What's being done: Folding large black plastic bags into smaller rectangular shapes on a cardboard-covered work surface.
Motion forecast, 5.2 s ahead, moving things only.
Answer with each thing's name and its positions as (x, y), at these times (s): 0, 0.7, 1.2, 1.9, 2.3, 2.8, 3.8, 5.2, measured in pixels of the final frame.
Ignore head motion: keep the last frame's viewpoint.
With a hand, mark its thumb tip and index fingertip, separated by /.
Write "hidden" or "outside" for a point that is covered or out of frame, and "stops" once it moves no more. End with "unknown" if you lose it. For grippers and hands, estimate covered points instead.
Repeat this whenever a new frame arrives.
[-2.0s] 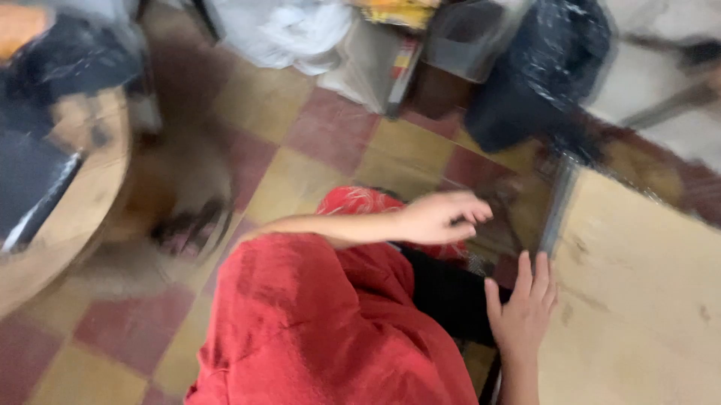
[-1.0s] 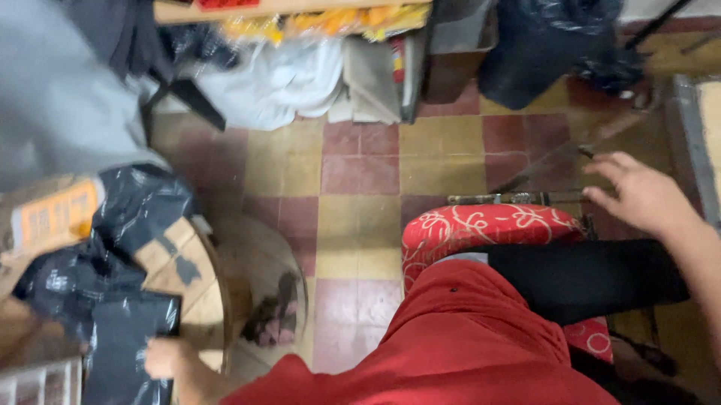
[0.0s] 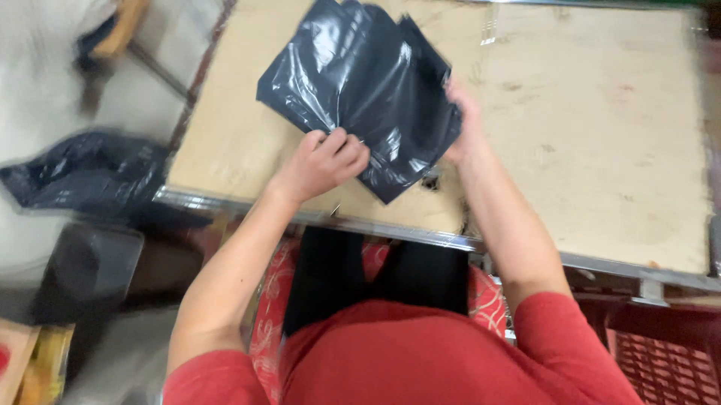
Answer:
stack of black plastic bags: (360, 96) (437, 62) (382, 74) (353, 97) (347, 78) (351, 92) (352, 80) (346, 56)
left hand: (353, 147)/(356, 150) (446, 124)/(447, 109) (331, 116)/(317, 110) (359, 167)/(361, 150) (366, 104)/(372, 120) (340, 130)/(337, 124) (299, 149)/(283, 144) (292, 136)/(288, 132)
right hand: (435, 105)/(427, 76) (490, 111)/(480, 110) (451, 151)/(476, 122) (433, 103)/(439, 79) (377, 131)/(383, 138) (411, 85)/(417, 71) (312, 163)/(312, 143) unknown

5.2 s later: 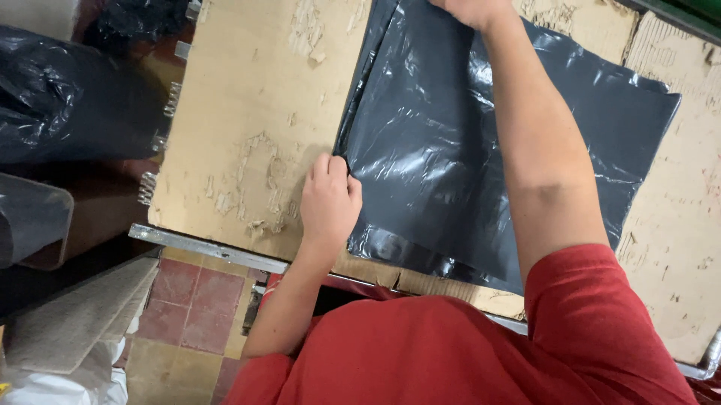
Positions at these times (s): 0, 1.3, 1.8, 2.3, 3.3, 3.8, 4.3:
stack of black plastic bags: (490, 146) (507, 225) (520, 188) (517, 190) (454, 177) (488, 209) (509, 190)
left hand: (345, 182)/(343, 181) (513, 381)/(494, 372) (449, 112)/(437, 100) (384, 62)/(367, 65) (345, 101)/(354, 98) (452, 289)/(449, 284) (413, 255)/(401, 247)

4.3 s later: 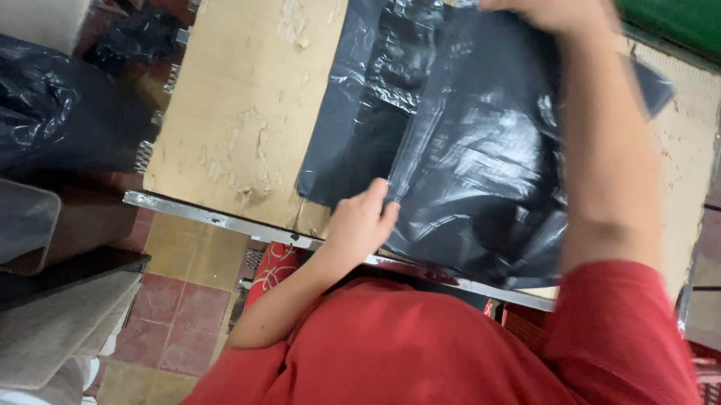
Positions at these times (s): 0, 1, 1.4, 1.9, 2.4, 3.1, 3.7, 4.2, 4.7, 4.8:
stack of black plastic bags: (473, 141) (456, 139) (463, 146) (464, 141) (451, 127) (450, 122) stops
left hand: (395, 207)/(384, 201) (361, 188)/(352, 190) (373, 177)/(360, 170) (369, 176)/(363, 181) (375, 163)/(366, 158) (365, 156)/(363, 167) (353, 149)/(360, 156) (362, 150)/(358, 154) (366, 157)/(355, 139) (384, 157)/(356, 103)

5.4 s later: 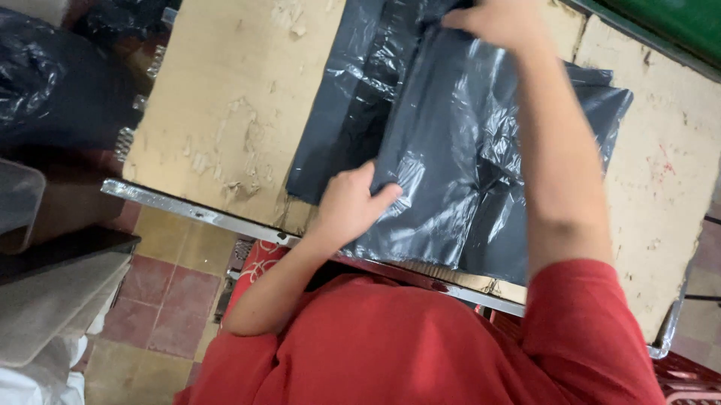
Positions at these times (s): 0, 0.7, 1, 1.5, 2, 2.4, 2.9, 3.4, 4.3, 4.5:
stack of black plastic bags: (456, 141) (449, 120) (450, 123) (445, 124) (446, 123) (441, 121) (454, 131) (446, 124) stops
left hand: (397, 187)/(380, 180) (363, 158)/(351, 161) (365, 158)/(354, 158) (389, 172)/(383, 161) (378, 157)/(364, 159) (373, 158)/(365, 152) (401, 181)/(386, 176) (372, 163)/(362, 136) (383, 166)/(371, 143) (382, 166)/(374, 144)
right hand: (444, 17)/(471, 17) (418, 13)/outside (416, 19)/(409, 9) (534, 28)/(534, 13) (416, 17)/(406, 10) (444, 31)/(433, 33) (518, 14)/(537, 13) (421, 21)/(417, 4) (423, 17)/outside (424, 19)/(421, 1)

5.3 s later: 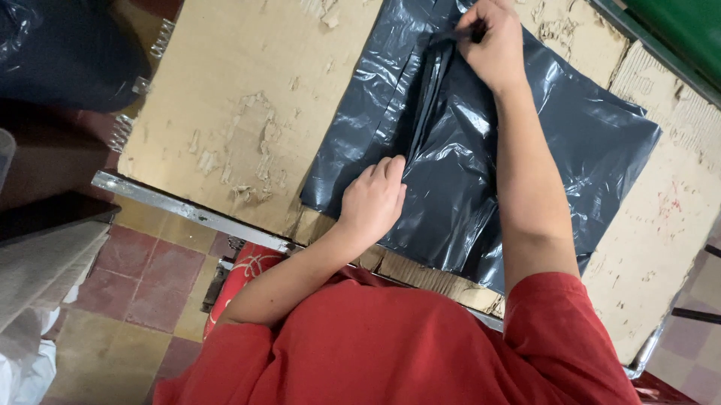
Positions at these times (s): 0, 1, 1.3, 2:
left hand: (400, 184)/(399, 166) (405, 184)/(392, 177) (406, 182)/(400, 174) (401, 181)/(398, 190)
right hand: (471, 37)/(464, 33) (480, 29)/(468, 10) (478, 32)/(480, 18) (539, 53)/(559, 14)

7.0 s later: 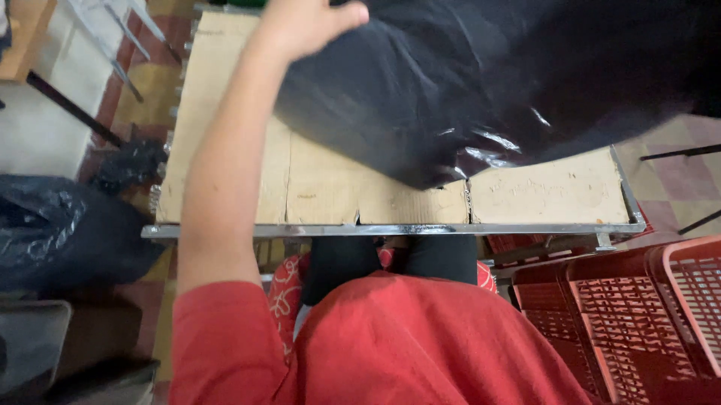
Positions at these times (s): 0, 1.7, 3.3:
stack of black plastic bags: (484, 79) (488, 45) (439, 164)

